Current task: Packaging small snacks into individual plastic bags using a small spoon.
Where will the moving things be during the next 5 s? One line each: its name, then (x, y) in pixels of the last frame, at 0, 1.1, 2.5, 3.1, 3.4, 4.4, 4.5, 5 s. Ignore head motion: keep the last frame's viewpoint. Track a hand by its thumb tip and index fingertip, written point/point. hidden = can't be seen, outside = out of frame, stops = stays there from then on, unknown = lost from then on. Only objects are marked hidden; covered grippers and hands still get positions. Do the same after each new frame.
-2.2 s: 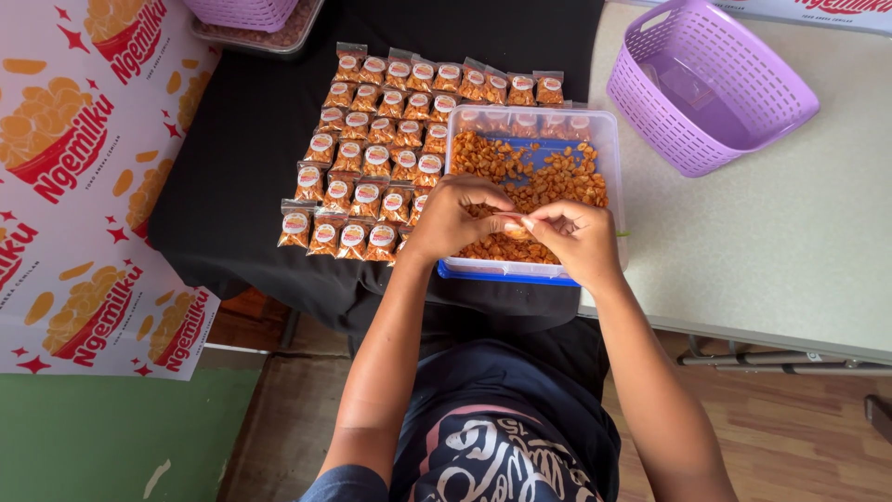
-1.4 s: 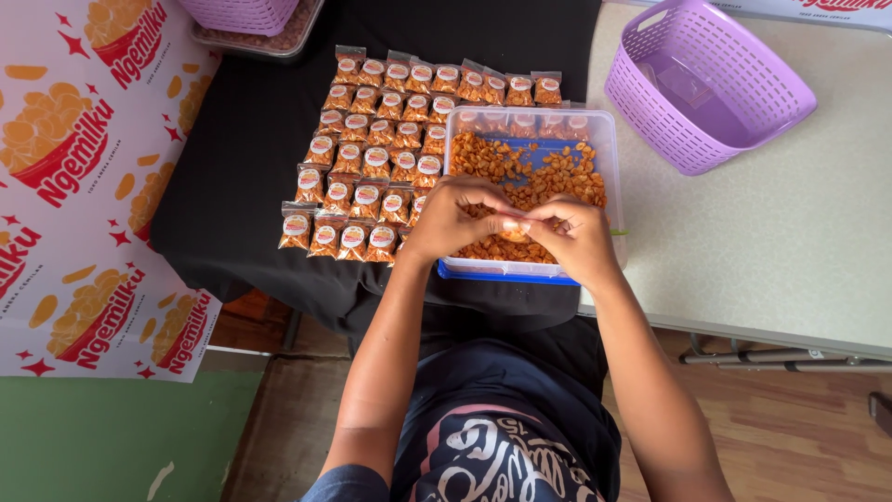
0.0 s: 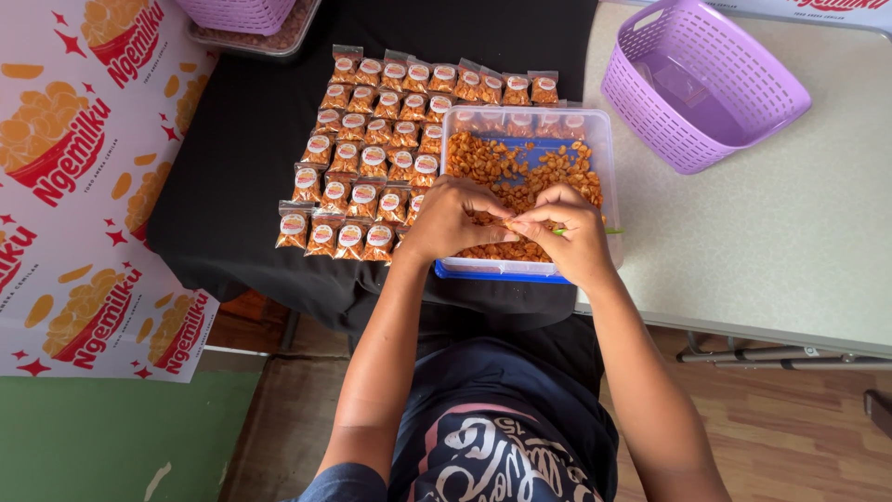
small labeled plastic snack bag: (510, 227) (503, 218) (568, 97) (569, 60) (571, 47) stops
left hand: (515, 238)/(515, 218) (517, 238)/(513, 209) (509, 175)/(495, 157) (509, 164)/(495, 149) (509, 157)/(494, 144) (506, 144)/(493, 131) stops
right hand: (515, 221)/(517, 216) (542, 207)/(542, 178) (575, 91)/(579, 76) (581, 62)/(577, 46) (635, 35)/(625, 19) (651, 68)/(666, 86) (645, 89)/(657, 89) (652, 89)/(661, 86)

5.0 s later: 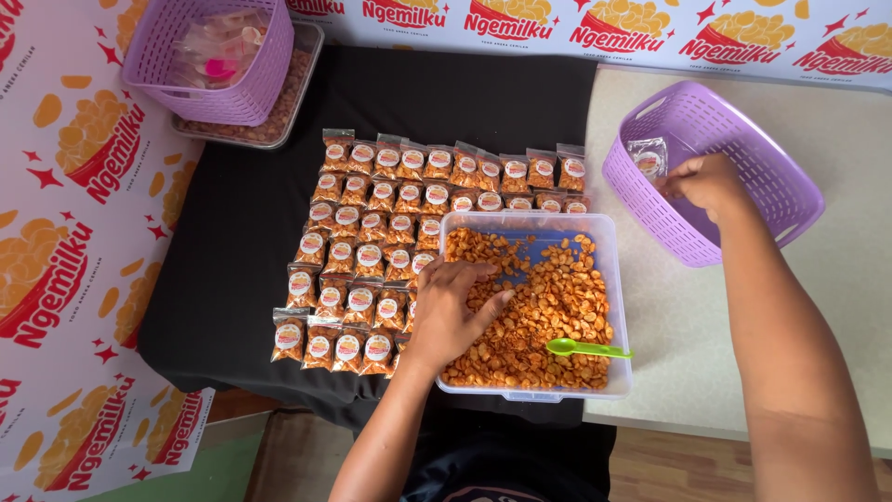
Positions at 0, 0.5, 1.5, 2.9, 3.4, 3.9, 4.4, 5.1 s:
small labeled plastic snack bag: (648, 160) (646, 162) (608, 213) (505, 341) stops
left hand: (510, 296)/(494, 272) (509, 297)/(494, 273) (522, 321)/(517, 268) (520, 354)/(500, 341) stops
right hand: (653, 188)/(662, 183) (659, 176)/(664, 168) (629, 212)/(622, 214) (520, 331)/(535, 333) stops

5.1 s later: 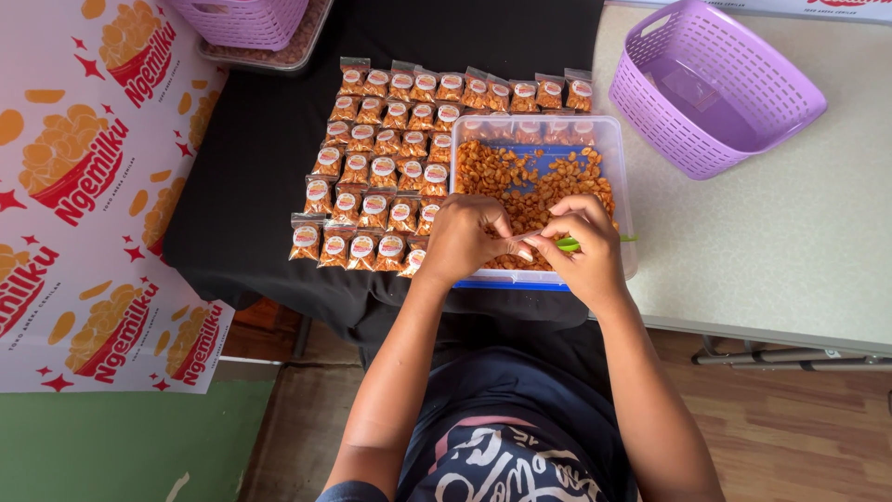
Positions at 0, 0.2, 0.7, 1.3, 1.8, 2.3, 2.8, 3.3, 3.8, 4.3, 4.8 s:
left hand: (529, 254)/(509, 238) (529, 255)/(508, 238) (530, 255)/(507, 239) (532, 257)/(507, 239) (531, 255)/(507, 239) (532, 260)/(508, 240) (540, 243)/(539, 230) (530, 240)/(530, 234) (532, 243)/(530, 235) (533, 245)/(529, 237) (532, 236)/(527, 240)

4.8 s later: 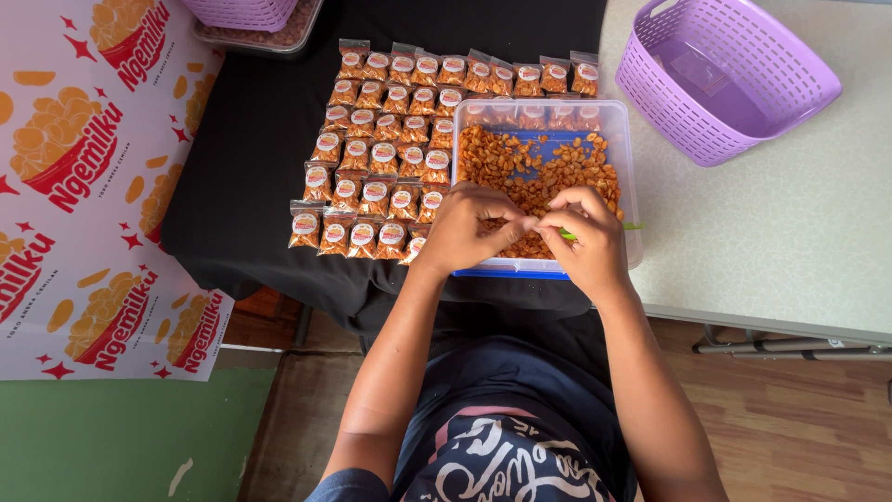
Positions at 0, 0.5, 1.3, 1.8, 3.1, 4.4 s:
left hand: (535, 223)/(530, 227) (524, 232)/(530, 227) (524, 234)/(526, 228) (524, 235)/(524, 229) (527, 229)/(523, 220) (522, 235)/(520, 241)

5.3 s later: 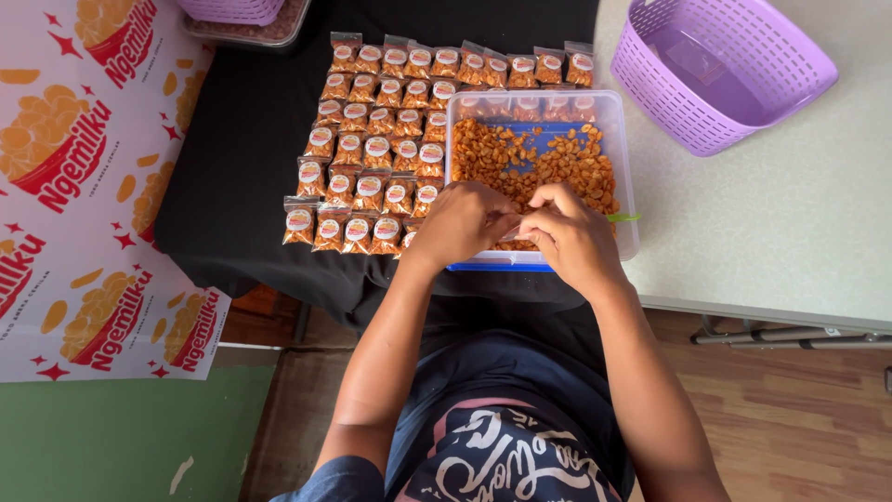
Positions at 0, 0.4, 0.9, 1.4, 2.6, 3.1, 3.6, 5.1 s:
green plastic spoon: (619, 218) (619, 218) (619, 218) (619, 218) (619, 218) (619, 218) (619, 218) (532, 196)
small labeled plastic snack bag: (511, 224) (518, 219) (523, 224) (513, 215) (518, 219) (516, 219) (515, 218) (499, 192)
left hand: (512, 222)/(515, 223) (515, 205)/(521, 204) (529, 266)/(547, 200) (520, 242)/(533, 198) (527, 241)/(534, 198) (531, 251)/(534, 199) (530, 251)/(532, 199) (519, 215)/(510, 174)
right hand: (526, 229)/(529, 235) (527, 226)/(533, 233) (534, 221)/(537, 228) (520, 238)/(525, 223) (507, 256)/(526, 228) (508, 264)/(511, 220) (554, 224)/(560, 198) (553, 196)/(546, 195)

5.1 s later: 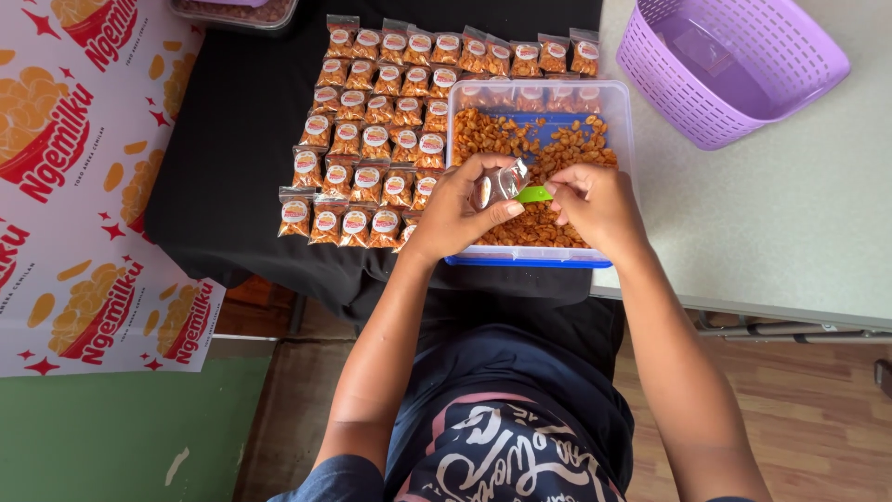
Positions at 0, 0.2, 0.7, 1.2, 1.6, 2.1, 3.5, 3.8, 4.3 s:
green plastic spoon: (544, 192) (547, 193) (546, 199) (558, 193) (584, 178) (565, 189) (527, 196) (585, 162) (537, 212)
small labeled plastic snack bag: (502, 184) (501, 186) (502, 185) (501, 186) (504, 188) (507, 193) (503, 188) (492, 176) (486, 171)
left hand: (522, 208)/(513, 166) (523, 209)/(515, 166) (523, 211)/(512, 166) (525, 212)/(512, 167) (527, 212)/(515, 167) (532, 220)/(519, 171) (526, 209)/(520, 160) (513, 199)/(497, 147) (507, 190)/(491, 138)
right hand: (556, 188)/(548, 186) (562, 188)/(554, 185) (557, 192)/(553, 190) (574, 184)/(574, 181) (622, 168)/(623, 166) (600, 175)/(598, 174) (571, 180)/(545, 189) (643, 159)/(637, 155) (563, 200)/(552, 195)

